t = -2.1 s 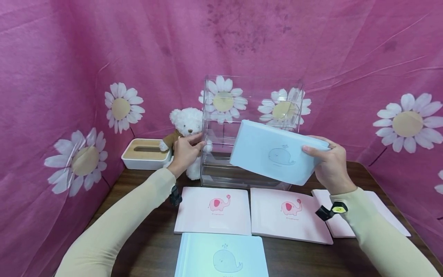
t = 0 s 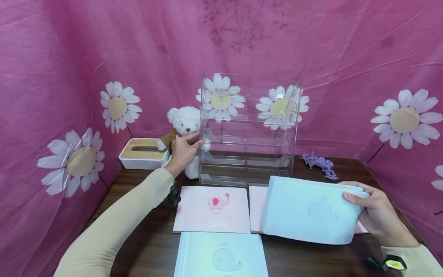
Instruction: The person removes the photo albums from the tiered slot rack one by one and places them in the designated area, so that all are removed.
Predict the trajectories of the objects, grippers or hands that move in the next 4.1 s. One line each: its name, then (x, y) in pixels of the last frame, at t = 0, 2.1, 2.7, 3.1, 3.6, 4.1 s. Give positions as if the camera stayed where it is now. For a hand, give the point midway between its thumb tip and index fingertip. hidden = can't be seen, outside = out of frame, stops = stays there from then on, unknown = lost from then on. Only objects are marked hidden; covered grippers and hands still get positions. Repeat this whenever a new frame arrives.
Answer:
light blue whale photo album: (315, 210) hidden (313, 260) stops

